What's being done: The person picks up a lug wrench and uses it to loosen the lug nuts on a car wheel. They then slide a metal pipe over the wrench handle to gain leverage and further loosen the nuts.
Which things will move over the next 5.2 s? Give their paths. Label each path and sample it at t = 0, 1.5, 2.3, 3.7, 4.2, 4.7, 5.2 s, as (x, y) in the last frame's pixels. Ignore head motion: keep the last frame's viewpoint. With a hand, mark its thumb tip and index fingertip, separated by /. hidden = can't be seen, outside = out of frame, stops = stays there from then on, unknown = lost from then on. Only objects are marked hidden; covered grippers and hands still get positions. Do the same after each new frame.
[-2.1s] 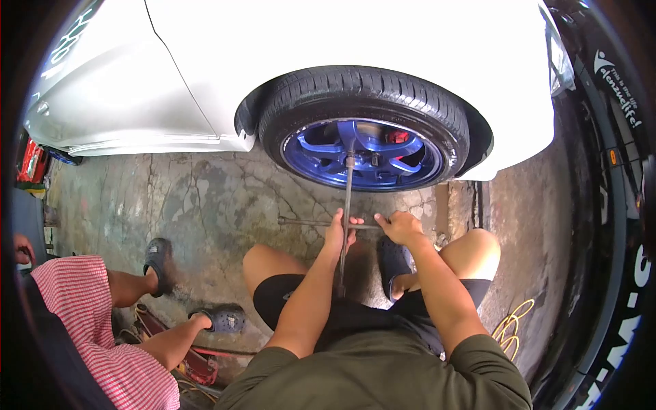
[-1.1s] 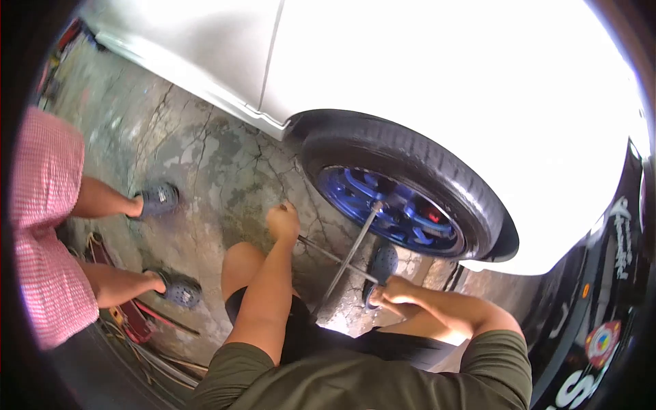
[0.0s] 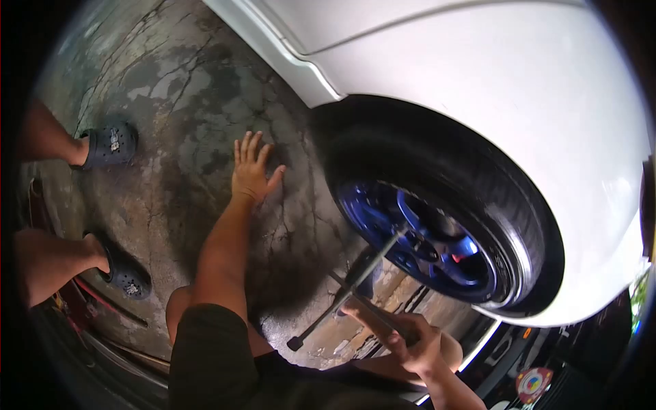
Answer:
metal cross lug wrench: (347, 289) (356, 315) (387, 328) (380, 314) hidden hidden hidden
left hand: (281, 165)/(271, 146) (349, 292)/(355, 304) (389, 316)/(388, 321) (410, 313)/(378, 305) (346, 311)/(343, 287) (327, 302)/(324, 280) (318, 298)/(315, 278)
right hand: (395, 330)/(398, 319) (386, 339)/(388, 336) (415, 345)/(414, 347) (372, 323)/(380, 331) (371, 327)/(365, 320) (363, 319)/(359, 315) (379, 331)/(373, 327)

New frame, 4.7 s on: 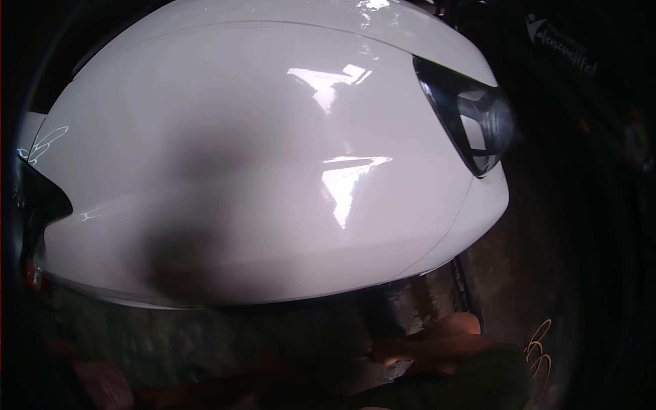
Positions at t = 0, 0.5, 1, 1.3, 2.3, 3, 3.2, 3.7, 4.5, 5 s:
metal cross lug wrench: hidden hidden hidden (338, 359) (317, 362) (329, 367) (329, 363) (331, 361) (335, 359) (331, 355)
left hand: (297, 376)/(297, 365) (297, 377)/(295, 367) (298, 379)/(298, 369) (306, 367)/(304, 360) (291, 367)/(284, 365) (321, 375)/(305, 369) (319, 372)/(305, 364) (320, 369)/(299, 366) (320, 368)/(304, 368) (312, 362)/(296, 360)
right hand: (377, 359)/(378, 357) (379, 362)/(379, 361) (375, 363)/(382, 360) (362, 364)/(372, 359) (333, 357)/(356, 357) (341, 370)/(365, 368) (342, 364)/(366, 363) (346, 358)/(367, 358) (342, 347)/(355, 354) (342, 359)/(362, 352)

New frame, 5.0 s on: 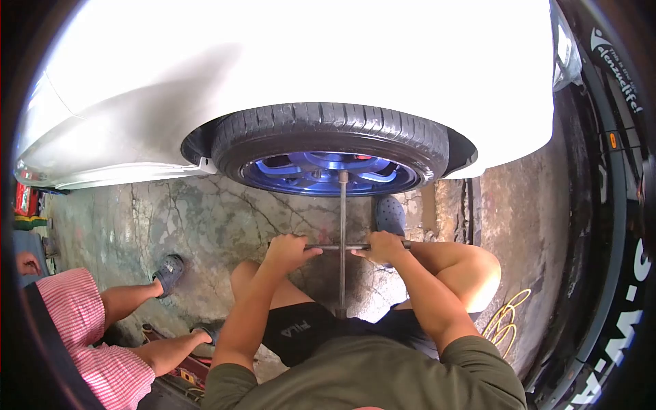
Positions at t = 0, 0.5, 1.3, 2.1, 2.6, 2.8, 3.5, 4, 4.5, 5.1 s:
left hand: (321, 251)/(300, 248) (319, 253)/(297, 247) (295, 227)/(281, 222) (286, 191)/(274, 187) (281, 210)/(270, 203) (295, 245)/(285, 235) (321, 250)/(321, 245) (332, 245)/(333, 241) (333, 249)/(335, 245) (356, 281)/(354, 274)
right hand: (354, 254)/(373, 250) (371, 257)/(393, 259) (364, 229)/(375, 229) (403, 254)/(407, 257) (395, 250)/(395, 250) (383, 256)/(382, 255) (383, 249)/(376, 245) (361, 246)/(370, 245) (265, 238)/(282, 239) (263, 264)/(287, 269)

